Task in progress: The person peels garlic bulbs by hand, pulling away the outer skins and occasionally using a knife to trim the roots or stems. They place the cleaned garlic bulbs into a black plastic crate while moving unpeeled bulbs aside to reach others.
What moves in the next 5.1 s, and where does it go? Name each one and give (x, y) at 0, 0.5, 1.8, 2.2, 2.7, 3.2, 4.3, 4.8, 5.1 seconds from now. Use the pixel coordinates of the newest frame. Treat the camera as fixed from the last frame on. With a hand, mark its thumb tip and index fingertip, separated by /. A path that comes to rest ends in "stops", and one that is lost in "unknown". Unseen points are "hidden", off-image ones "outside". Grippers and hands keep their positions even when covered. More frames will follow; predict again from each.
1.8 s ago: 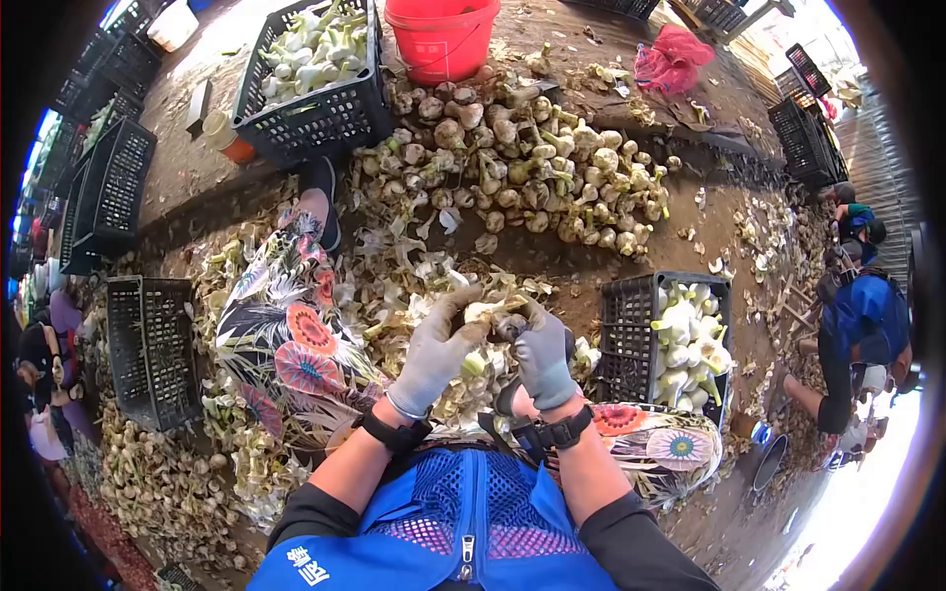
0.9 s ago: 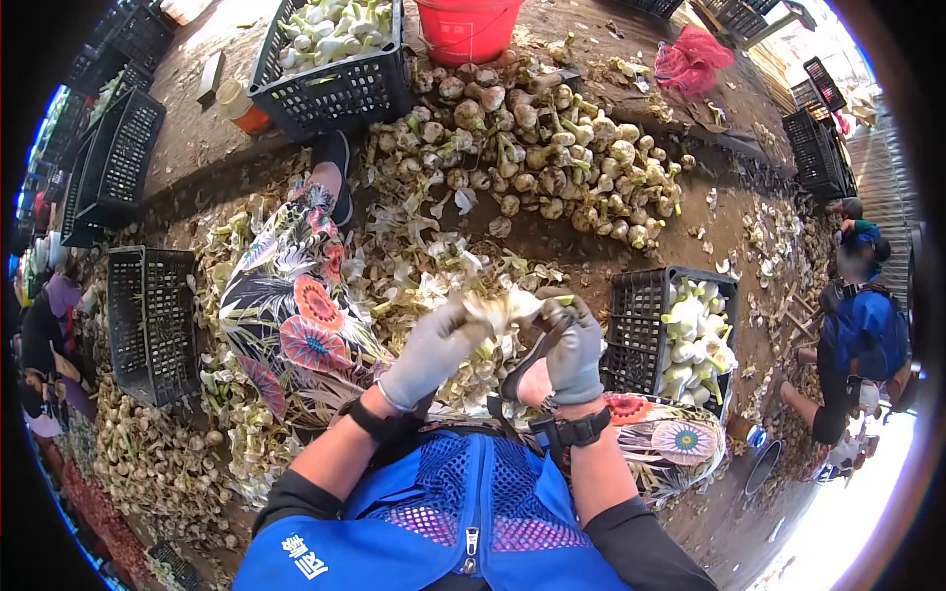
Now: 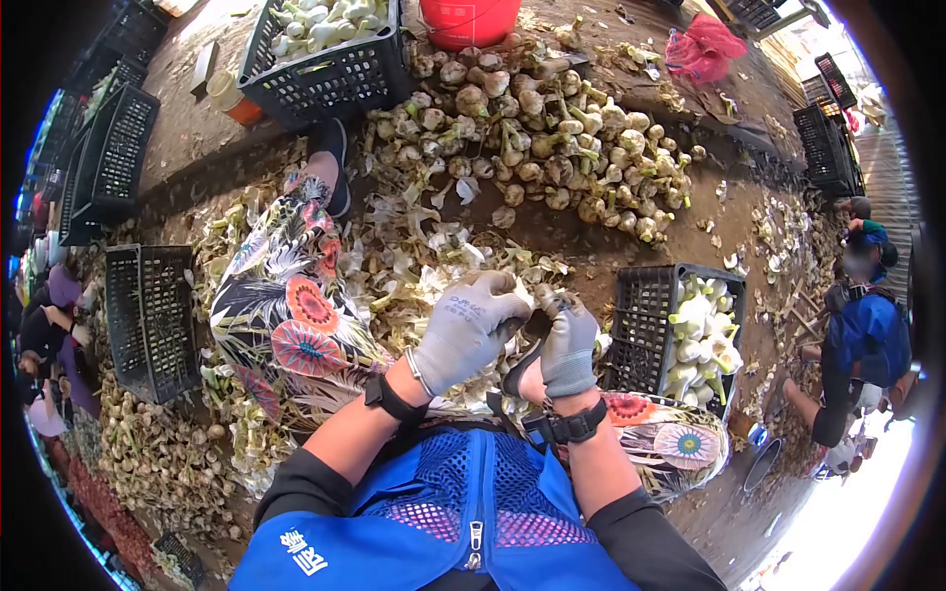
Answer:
garlic bulb with short stem: (525, 301) (547, 297) hidden hidden hidden hidden hidden hidden hidden
large garlic bulb with green stem: hidden hidden (483, 247) (489, 274) (484, 292) (486, 309) (490, 311) (514, 348) (521, 329)
left hand: (517, 325)/(518, 310) (512, 314)/(501, 310) (503, 259)/(478, 226) (501, 300)/(480, 240) (490, 306)/(491, 271) (459, 287)/(498, 299) (471, 284)/(493, 287) (507, 312)/(531, 338) (496, 289)/(508, 285)
right hand: (542, 293)/(544, 290) (570, 285)/(551, 285) (528, 255)/(530, 233) (534, 285)/(526, 263) (524, 294)/(518, 265) (539, 308)/(529, 290) (527, 323)/(514, 301) (543, 308)/(553, 265) (546, 316)/(538, 291)

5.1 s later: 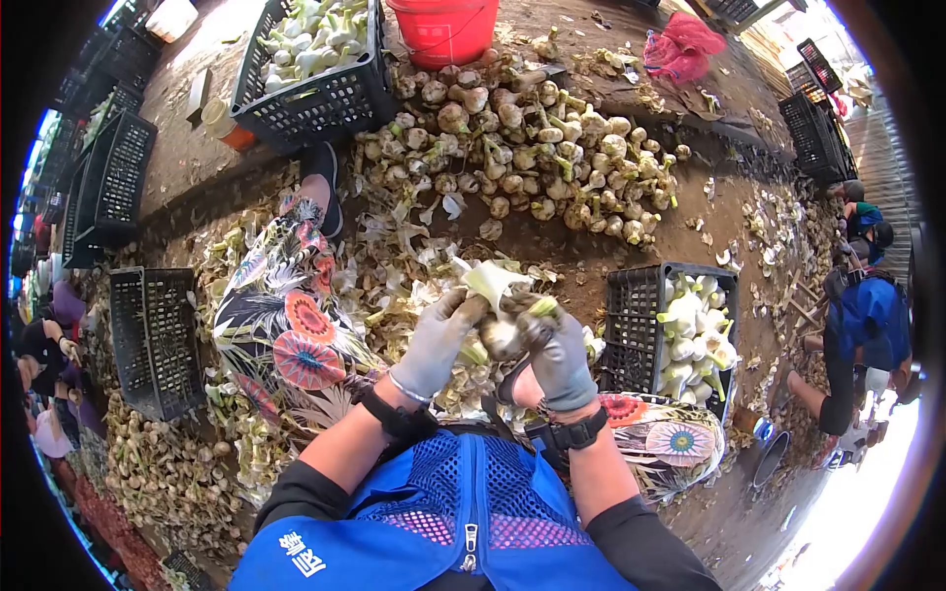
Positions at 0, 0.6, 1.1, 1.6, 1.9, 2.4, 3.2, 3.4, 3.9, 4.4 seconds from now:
large garlic bulb with green stem: (503, 334) (530, 313) (530, 329) (547, 335) (531, 340) (537, 335) (540, 329) (549, 328) (696, 316) hidden
left hand: (476, 297)/(489, 293) (499, 342)/(496, 322) (521, 336)/(514, 303) (509, 328)/(515, 326) (515, 342)/(523, 323) (502, 335)/(502, 338) (528, 346)/(525, 358) (494, 347)/(485, 327) (499, 347)/(484, 345) (509, 320)/(511, 319)
right hand: (526, 321)/(518, 297) (560, 298)/(544, 288) (566, 312)/(537, 297) (572, 306)/(562, 284) (552, 317)/(552, 291) (567, 311)/(544, 294) (550, 314)/(553, 300) (552, 314)/(552, 298) (701, 319)/(712, 301) (509, 327)/(494, 310)

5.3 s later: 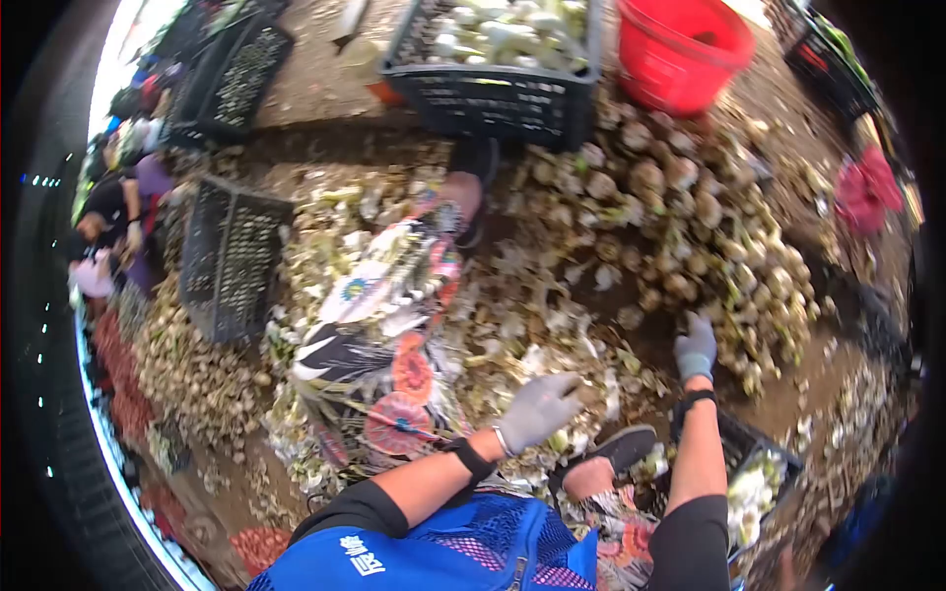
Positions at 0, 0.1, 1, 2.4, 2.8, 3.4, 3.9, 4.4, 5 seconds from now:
garlic bulb with stem: hidden (677, 329) (585, 449) (573, 466) (600, 492) (621, 471) (633, 477) hidden hidden
small garlic bulb: (651, 302) (651, 302) (651, 302) (651, 302) (651, 302) (651, 302) (651, 302) (651, 302) (618, 345)
left hand: (594, 394)/(575, 394) (592, 394)/(584, 382) (593, 483)/(595, 423) (584, 509)/(591, 452) (586, 483)/(601, 468) (581, 503)/(571, 474) (594, 484)/(603, 458) (594, 452)/(599, 435) (590, 398)/(584, 377)
right hand: (681, 332)/(687, 311) (688, 330)/(689, 314) (616, 462)/(617, 446) (601, 487)/(622, 461) (629, 484)/(618, 469) (654, 477)/(638, 461) (661, 480)/(663, 473) (620, 443)/(637, 411) (636, 346)/(636, 324)

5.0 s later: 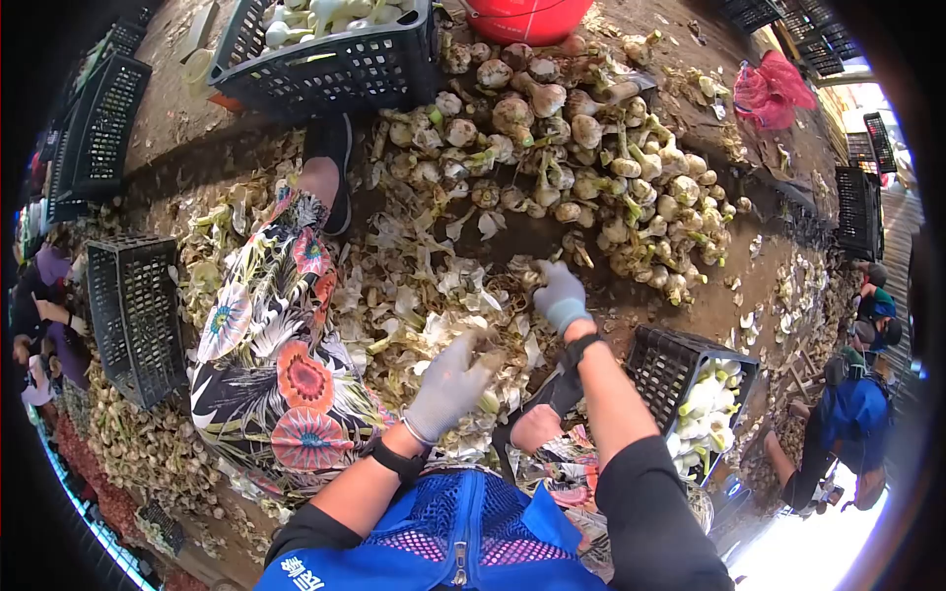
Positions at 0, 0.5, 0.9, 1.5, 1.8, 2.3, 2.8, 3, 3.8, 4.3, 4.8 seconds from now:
small garlic bulb: (518, 296) (487, 353) (496, 384) (494, 433) (506, 411) (548, 388) (570, 402) (543, 415) hidden hidden hidden
left hand: (497, 356)/(487, 335) (502, 384)/(491, 349) (511, 442)/(502, 387) (490, 423)/(518, 445) (486, 425)/(523, 428) (475, 440)/(457, 397) (499, 497)/(486, 477) (532, 477)/(503, 452) (503, 424)/(487, 414) (458, 347)/(444, 315) (475, 355)/(448, 315)
right hand: (541, 286)/(534, 263) (539, 365)/(540, 336) (535, 409)/(527, 396) (557, 439)/(531, 410) (536, 437)/(552, 402) (588, 412)/(581, 400) (606, 419)/(586, 405) (586, 435)/(568, 418) (707, 442)/(708, 429) (568, 226)/(580, 201) (551, 236)/(545, 224)

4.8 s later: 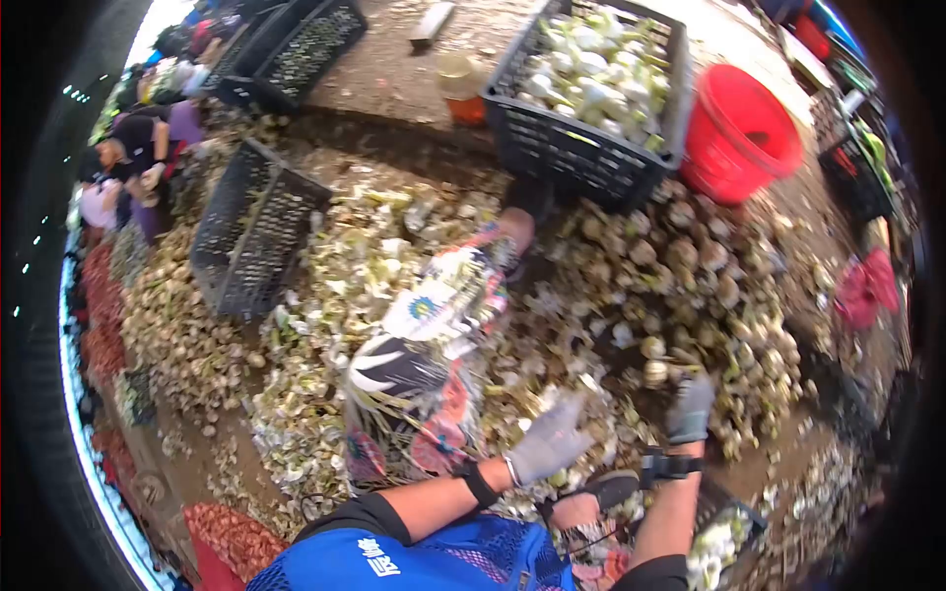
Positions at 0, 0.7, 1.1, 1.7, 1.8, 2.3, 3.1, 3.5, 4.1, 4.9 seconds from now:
small garlic bulb with thin stem: (683, 377) (607, 467) (597, 478) (584, 494) (590, 502) (628, 486) hidden hidden hidden hidden
garlic bulb with long stem: hidden hidden hidden hidden hidden hidden hidden (683, 381) (625, 453) (597, 486)
left hand: (606, 431)/(593, 393) (602, 491)/(610, 450) (597, 492)/(608, 460) (590, 482)/(600, 497) (595, 492)/(606, 503) (546, 458)/(555, 442) (653, 424)/(666, 392) (625, 371)/(623, 377) (638, 478)/(637, 439) (601, 460)/(612, 472)
right hand: (676, 364)/(674, 353) (621, 488)/(619, 473) (610, 498)/(613, 478) (623, 503)/(637, 485) (601, 506)/(613, 488) (651, 493)/(641, 480) (647, 459)/(638, 433) (684, 388)/(685, 375) (645, 455)/(642, 445) (617, 501)/(620, 483)

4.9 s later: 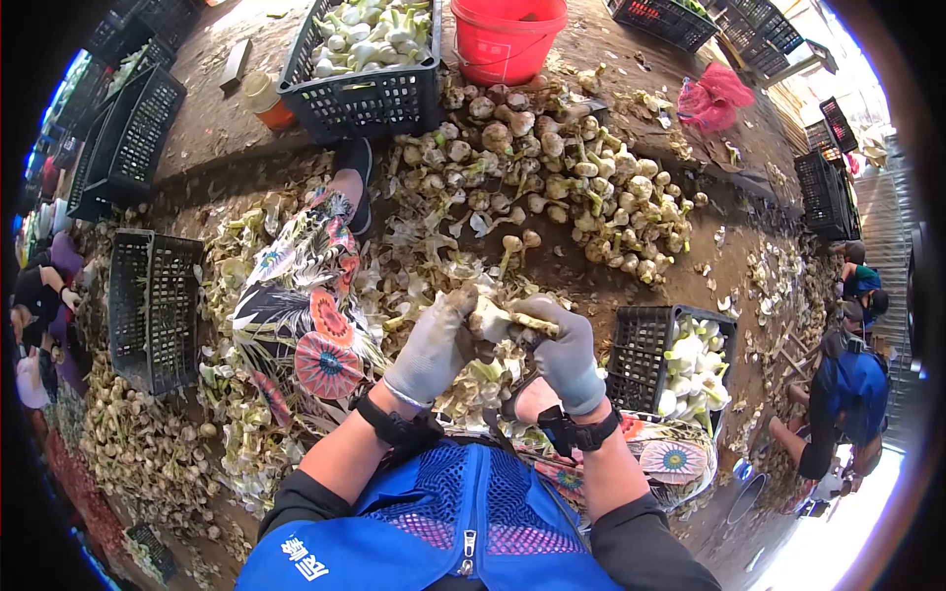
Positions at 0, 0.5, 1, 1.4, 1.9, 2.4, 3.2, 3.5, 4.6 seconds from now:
garlic bulb with long stem: (488, 321) (485, 322) (504, 317) (516, 342) (521, 318) (513, 325) (550, 314) (530, 316) (521, 338)
left hand: (468, 290)/(493, 301) (494, 312)/(495, 312) (514, 326)/(505, 298) (512, 315)/(514, 313) (503, 324)/(499, 305) (500, 329)/(509, 311) (487, 369)/(472, 358) (521, 342)/(501, 337) (498, 360)/(497, 351)
right hand: (522, 330)/(508, 308) (515, 346)/(504, 319) (524, 331)/(523, 310) (541, 342)/(529, 329) (543, 336)/(548, 312) (529, 340)/(530, 321) (574, 317)/(567, 312) (563, 319)/(547, 315) (523, 338)/(508, 335)

